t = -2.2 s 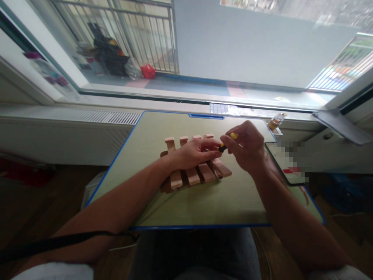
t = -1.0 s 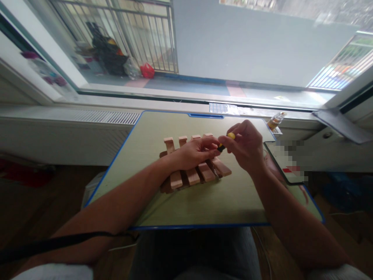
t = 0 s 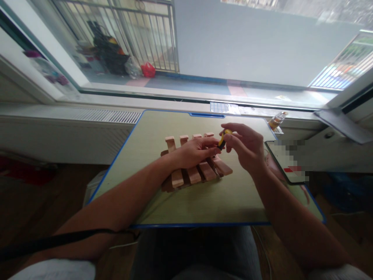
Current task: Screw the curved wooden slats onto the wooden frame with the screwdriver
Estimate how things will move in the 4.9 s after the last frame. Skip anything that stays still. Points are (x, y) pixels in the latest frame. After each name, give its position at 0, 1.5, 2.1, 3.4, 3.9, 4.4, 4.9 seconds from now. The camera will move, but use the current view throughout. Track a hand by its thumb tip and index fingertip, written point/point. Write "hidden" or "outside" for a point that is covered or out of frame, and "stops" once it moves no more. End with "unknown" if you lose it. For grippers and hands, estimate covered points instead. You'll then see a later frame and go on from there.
right hand: (222, 138)/(223, 129) (220, 139)/(224, 135) (220, 141)/(222, 132) (224, 137)/(221, 131) (216, 145)/(229, 139) (223, 138)/(221, 133) (215, 144)/(231, 138)

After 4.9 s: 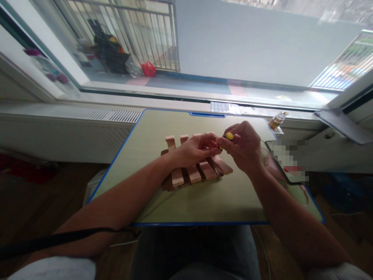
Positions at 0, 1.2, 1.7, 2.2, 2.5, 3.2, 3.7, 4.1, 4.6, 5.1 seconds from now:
right hand: (215, 144)/(231, 138) (222, 138)/(221, 132) (216, 139)/(229, 138) (225, 135)/(221, 131) (219, 139)/(226, 135) (223, 137)/(223, 133) (219, 137)/(229, 141) (216, 141)/(230, 142) (225, 135)/(221, 133) (217, 139)/(231, 140)

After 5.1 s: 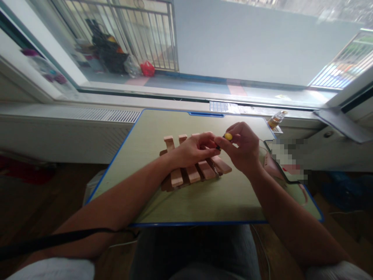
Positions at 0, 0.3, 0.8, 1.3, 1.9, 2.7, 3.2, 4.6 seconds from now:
right hand: (215, 139)/(230, 140) (219, 139)/(223, 135) (216, 138)/(227, 139) (215, 140)/(225, 139) (216, 140)/(229, 140) (218, 138)/(225, 138) (216, 141)/(223, 136) (219, 138)/(220, 136)

